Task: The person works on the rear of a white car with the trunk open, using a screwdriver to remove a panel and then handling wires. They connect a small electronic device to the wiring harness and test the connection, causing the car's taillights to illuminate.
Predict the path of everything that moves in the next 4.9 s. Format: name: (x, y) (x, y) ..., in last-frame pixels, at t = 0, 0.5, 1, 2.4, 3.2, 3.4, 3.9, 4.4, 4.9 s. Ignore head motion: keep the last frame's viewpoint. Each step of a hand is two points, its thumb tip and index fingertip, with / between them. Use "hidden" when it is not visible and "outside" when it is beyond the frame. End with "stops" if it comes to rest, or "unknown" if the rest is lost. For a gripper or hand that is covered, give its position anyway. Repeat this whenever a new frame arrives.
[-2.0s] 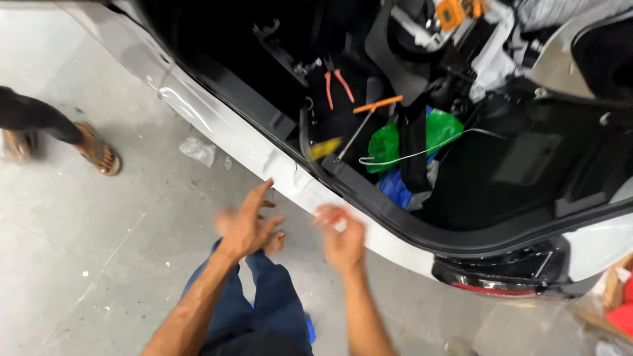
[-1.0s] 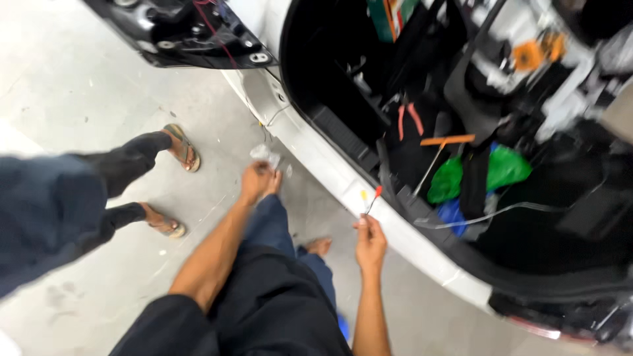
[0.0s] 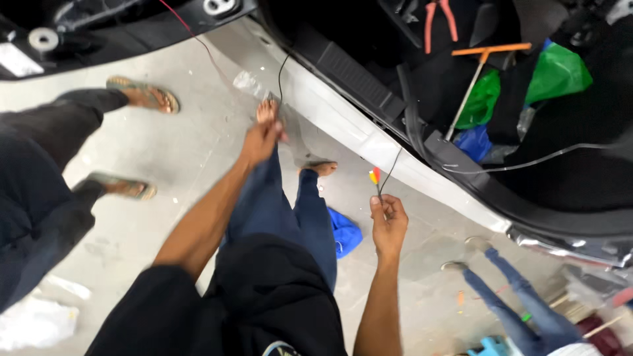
black cable with red and yellow sockets: (377, 180) (363, 183) (393, 173) (389, 199) (381, 206) (383, 204) (382, 203) (389, 198) (398, 194)
black cable with yellow and black plugs and red lead: (278, 124) (351, 163) (356, 206) (359, 183) (360, 175) (361, 172) (366, 175) (369, 173) (375, 172)
left hand: (279, 124)/(280, 132) (356, 143)/(359, 152) (369, 219)/(378, 189) (373, 192)/(372, 185) (374, 182)/(371, 175) (375, 181)/(371, 174) (382, 186)/(376, 181) (375, 177)/(372, 174) (379, 180)/(373, 178)
right hand: (374, 197)/(377, 197) (363, 195)/(359, 194) (390, 189)/(385, 190) (388, 205)/(381, 201) (388, 207)/(381, 206) (388, 206)/(382, 206) (387, 205)/(382, 201) (391, 204)/(384, 204) (400, 200)/(394, 197)

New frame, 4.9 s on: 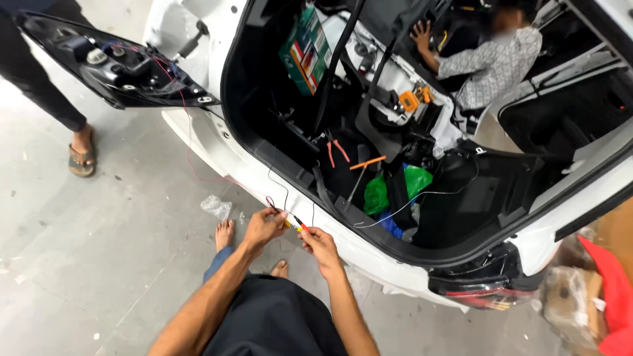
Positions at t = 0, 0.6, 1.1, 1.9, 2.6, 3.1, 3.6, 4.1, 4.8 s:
black cable with red and yellow sockets: (304, 229) (308, 228) (310, 231) (315, 230) (312, 229) (245, 264) (250, 256) (237, 219) (230, 222)
black cable with yellow and black plugs and red lead: (290, 221) (294, 221) (296, 223) (297, 226) (307, 233) (232, 261) (239, 251) (226, 214) (220, 217)
left hand: (285, 215)/(284, 218) (291, 223)/(288, 221) (295, 225)/(289, 223) (276, 230)/(275, 226) (82, 203)/(70, 196) (161, 204)/(157, 193) (244, 254)/(250, 230) (240, 224)/(236, 223) (238, 219)/(231, 220)
right hand: (304, 233)/(301, 234) (307, 232)/(304, 231) (308, 235)/(305, 234) (312, 236)/(312, 228) (312, 234)/(314, 228) (250, 272)/(246, 261) (252, 256)/(250, 247) (297, 256)/(300, 255) (292, 270)/(294, 271)

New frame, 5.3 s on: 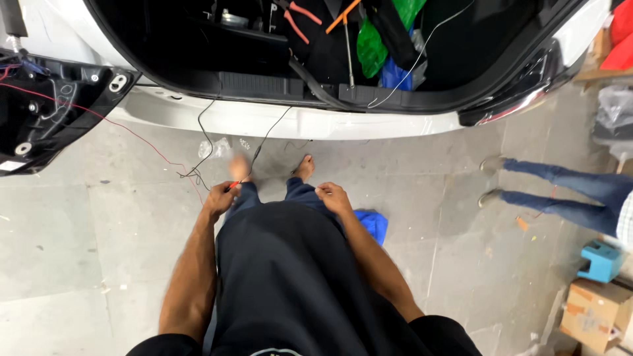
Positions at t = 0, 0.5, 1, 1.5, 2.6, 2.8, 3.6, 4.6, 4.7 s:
black cable with red and yellow sockets: (233, 185) (257, 141) (275, 130) (275, 129) (273, 122) (273, 122) (288, 125) (281, 120) (280, 119)
black cable with yellow and black plugs and red lead: (223, 189) (243, 144) (265, 124) (268, 123) (263, 119) (264, 120) (278, 121) stops
left hand: (239, 183)/(239, 187) (256, 146)/(252, 142) (276, 119)/(273, 117) (273, 115)/(272, 117) (270, 117)/(264, 116) (271, 118)/(267, 112) (275, 120)/(268, 114) (271, 117)/(267, 115) (269, 116)/(267, 114)
right hand: (314, 187)/(316, 185) (314, 155)/(314, 154) (319, 130)/(320, 128) (321, 128)/(318, 127) (289, 113)/(295, 107) (290, 112)/(291, 107) (295, 124)/(303, 120) (282, 115)/(296, 109) (281, 117)/(294, 112)

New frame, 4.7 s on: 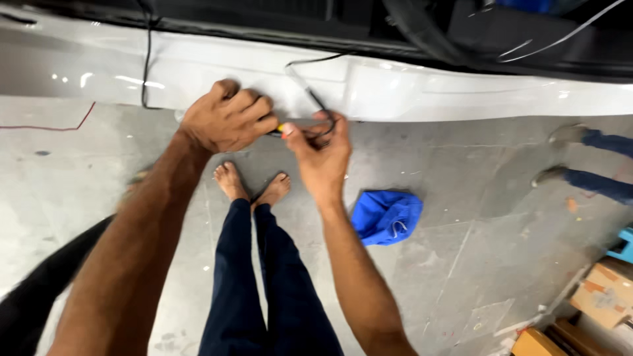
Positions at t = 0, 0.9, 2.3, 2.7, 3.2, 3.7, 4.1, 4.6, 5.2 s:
black cable with red and yellow sockets: (287, 130) (280, 127) (279, 140) (299, 154) (290, 175) (338, 168) (366, 161) (346, 141) (341, 140)
black cable with yellow and black plugs and red lead: (274, 130) (263, 124) (263, 140) (282, 161) (274, 186) (323, 184) (351, 177) (331, 157) (325, 156)
roll of black electrical tape: hidden hidden outside (400, 202) (368, 260) (358, 213) (367, 200) (360, 185) (403, 156)
left hand: (264, 121)/(259, 119) (262, 124)/(259, 110) (260, 139)/(276, 123) (289, 172)/(281, 161) (281, 193)/(280, 173) (345, 220)/(341, 184) (366, 202)/(361, 179) (342, 173)/(333, 168) (333, 168)/(315, 143)
right hand: (289, 127)/(315, 113) (415, 67)/(426, 79) outside (392, 229)/(388, 217) (362, 284)/(359, 255) (356, 232)/(353, 207) (376, 223)/(368, 200) (379, 215)/(365, 200) (415, 169)/(395, 162)

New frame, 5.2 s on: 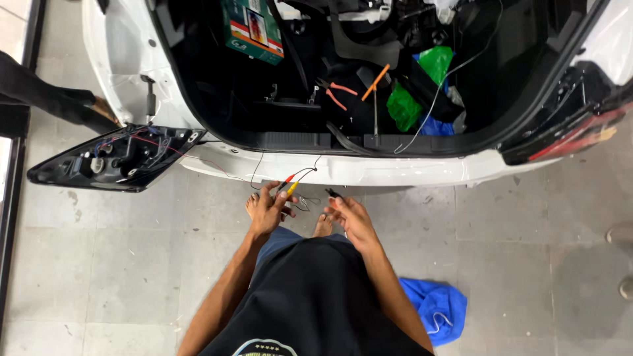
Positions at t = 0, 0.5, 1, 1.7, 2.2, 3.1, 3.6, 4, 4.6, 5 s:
black cable with red and yellow sockets: (292, 182) (302, 193) (303, 198) (303, 189) (311, 195) (310, 195) (308, 195) (313, 202) (311, 206) (314, 211)
black cable with yellow and black plugs and red lead: (284, 190) (296, 202) (297, 205) (296, 197) (302, 202) (302, 203) (299, 201) (302, 210) (300, 211) (304, 216)
roll of black electrical tape: (333, 195) (324, 183) (322, 186) (332, 199) (317, 211) (311, 213) (310, 210) (312, 207) (308, 211) (307, 198)
left hand: (284, 193)/(281, 185) (296, 207)/(299, 203) (307, 206)/(310, 207) (294, 193)/(302, 201) (300, 202)/(305, 202) (300, 205)/(300, 211) (297, 204)/(296, 202) (305, 215)/(306, 212) (299, 210)/(301, 208) (301, 216)/(304, 214)
right hand: (339, 201)/(333, 200) (312, 186)/(316, 188) (316, 186)/(325, 190) (332, 203)/(323, 200) (314, 223)/(317, 216) (314, 223)/(313, 219) (312, 220)/(313, 214) (314, 211)/(312, 209) (309, 217)/(309, 213) (313, 199)/(307, 196)

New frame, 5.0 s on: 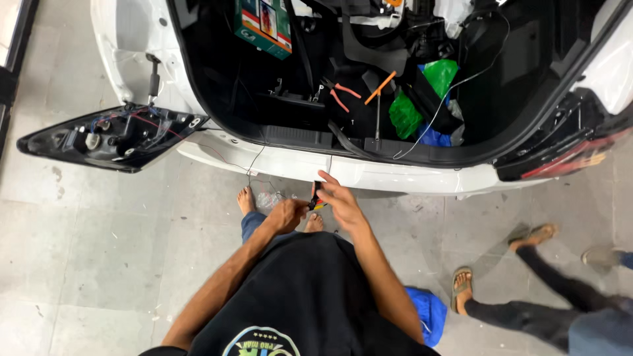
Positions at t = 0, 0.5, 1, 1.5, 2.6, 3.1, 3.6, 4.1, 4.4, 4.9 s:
black cable with red and yellow sockets: (318, 205) (318, 193) (323, 188) (319, 183) (320, 188) (314, 182) (321, 185) (318, 176) (321, 180) (312, 178)
black cable with yellow and black plugs and red lead: (308, 208) (307, 198) (314, 192) (308, 188) (310, 189) (303, 183) (310, 188) (308, 179) (310, 183) (301, 182)
left hand: (305, 208)/(308, 206) (309, 201)/(304, 207) (314, 194)/(313, 204) (310, 191)/(309, 202) (313, 192)/(309, 186) (308, 184)/(305, 178) (312, 189)/(311, 186) (307, 184)/(308, 182) (308, 186)/(307, 182) (300, 182)/(299, 181)
right hand: (321, 192)/(315, 188) (319, 183)/(323, 181) (321, 203)/(323, 185) (316, 198)/(316, 182) (319, 195)/(313, 195) (319, 209)/(319, 191) (321, 169)/(328, 170) (315, 192)/(320, 173) (316, 193)/(319, 186) (304, 209)/(306, 202)

